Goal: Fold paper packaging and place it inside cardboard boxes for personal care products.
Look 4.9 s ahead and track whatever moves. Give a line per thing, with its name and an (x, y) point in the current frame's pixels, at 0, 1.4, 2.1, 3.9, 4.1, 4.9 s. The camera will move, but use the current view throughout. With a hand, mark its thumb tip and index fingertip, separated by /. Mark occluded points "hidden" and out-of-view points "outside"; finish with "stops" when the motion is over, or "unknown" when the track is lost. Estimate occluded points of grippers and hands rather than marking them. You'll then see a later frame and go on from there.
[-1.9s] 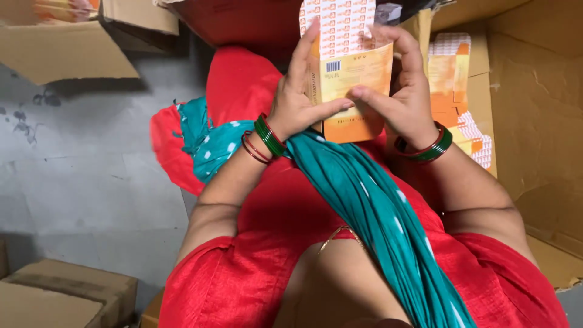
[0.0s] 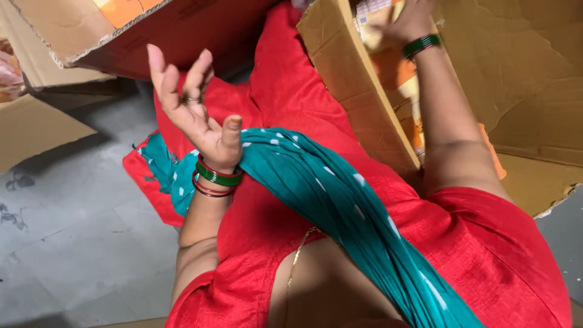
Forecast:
orange and yellow paper carton: (383, 41) (306, 14) (270, 75) hidden hidden hidden
orange and yellow paper carton: hidden (348, 61) (348, 61) (348, 61) (376, 40) (318, 59)
left hand: (238, 117)/(169, 70) (304, 47)/outside (277, 106)/(217, 39) (259, 140)/(178, 97) (237, 119)/(171, 81) (304, 127)/(261, 56)
right hand: (372, 33)/outside (316, 26)/outside (282, 96)/(293, 39) unknown

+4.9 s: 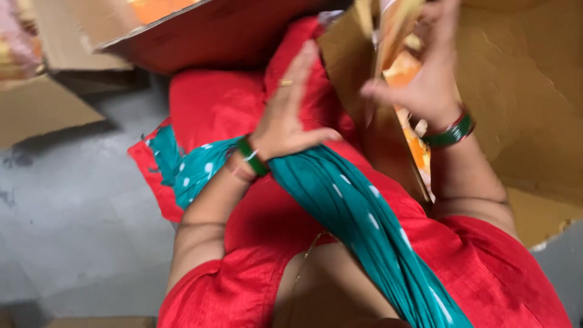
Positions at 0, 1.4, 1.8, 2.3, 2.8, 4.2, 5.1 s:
orange and yellow paper carton: (392, 46) (312, 116) (313, 121) (387, 50) hidden hidden hidden
orange and yellow paper carton: hidden (405, 60) (405, 60) (405, 60) (405, 56) (324, 54) (308, 110)
left hand: (335, 122)/(310, 48) (302, 93)/(260, 48) (317, 115)/(289, 71) (304, 125)/(262, 70) (289, 94)/(245, 52) (313, 118)/(280, 48) (294, 100)/(283, 91)
right hand: (365, 85)/(415, 12) (337, 88)/(333, 79) (337, 83)/(327, 79) (356, 114)/(355, 91) (392, 55)/(437, 18) (304, 112)/(339, 29) (318, 81)/(325, 78)

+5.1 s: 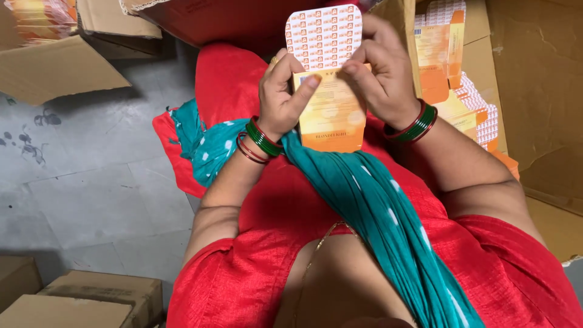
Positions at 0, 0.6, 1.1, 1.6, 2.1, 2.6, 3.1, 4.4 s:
orange and yellow paper carton: (330, 96) (337, 103) (425, 36) hidden hidden hidden hidden hidden
orange and yellow paper carton: (439, 52) (439, 52) (439, 52) (428, 49) (423, 48) (444, 46) (335, 49) (322, 113)
left hand: (315, 86)/(304, 75) (334, 96)/(294, 35) (321, 133)/(286, 59) (309, 88)/(270, 38) (331, 91)/(314, 53) (323, 87)/(311, 53) (312, 82)/(289, 41) (312, 90)/(265, 40)
right hand: (343, 65)/(351, 62) (352, 63)/(355, 54) (416, 77)/(440, 54) unknown

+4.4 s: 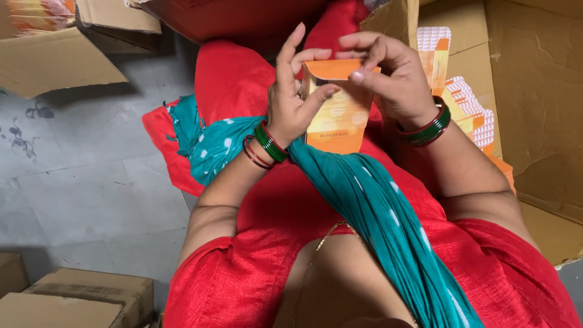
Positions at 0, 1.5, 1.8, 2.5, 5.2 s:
orange and yellow paper carton: (434, 64) (432, 56) (472, 40) (333, 57) hidden
left hand: (331, 84)/(288, 31) (326, 85)/(301, 44) (343, 107)/(327, 48) (319, 78)/(303, 41) (287, 82)/(282, 61)
right hand: (360, 72)/(364, 64) (450, 51)/(466, 37) (562, 17)/(557, 19) (328, 75)/(348, 14) (458, 115)/(450, 102)

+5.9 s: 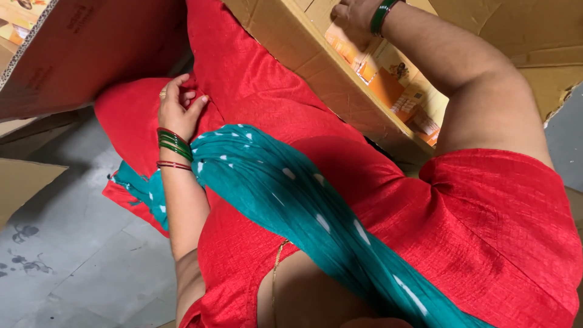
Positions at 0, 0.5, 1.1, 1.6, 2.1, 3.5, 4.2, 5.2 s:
stack of flat orange cartons: (360, 50) (366, 54) (373, 56) (353, 15) outside (162, 112) outside hidden
left hand: (206, 99)/(187, 77) (205, 97)/(185, 75) (203, 99)/(183, 77) (201, 100)/(181, 79) (203, 98)/(182, 77) (141, 93)/(161, 47) (126, 64)/(132, 35) (224, 128)/(145, 52)
right hand: (363, 49)/(334, 11) (356, 38)/(351, 21) (375, 46)/(375, 41) (358, 9)/(368, 3) (344, 8)/outside (223, 35)/(223, 35) (293, 4)/outside (237, 70)/outside

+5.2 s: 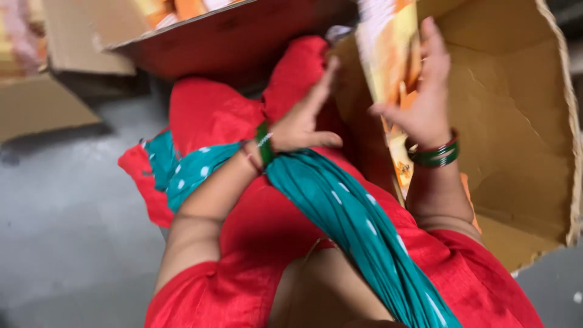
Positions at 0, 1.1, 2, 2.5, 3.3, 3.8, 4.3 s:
orange and yellow paper carton: (390, 50) (319, 106) (320, 128) (369, 76) hidden hidden hidden
orange and yellow paper carton: hidden (408, 77) (408, 77) (407, 76) (406, 75) (418, 69) (341, 78)
left hand: (340, 137)/(330, 64) (318, 119)/(269, 60) (318, 121)/(292, 75) (304, 132)/(274, 81) (305, 113)/(282, 79) (303, 109)/(287, 78) (336, 119)/(290, 51)
right hand: (368, 106)/(430, 33) (317, 112)/(353, 60) (333, 97)/(337, 84) (420, 113)/(437, 96) (396, 81)/(442, 41) (395, 77)/(433, 51) (336, 81)/(388, 29)

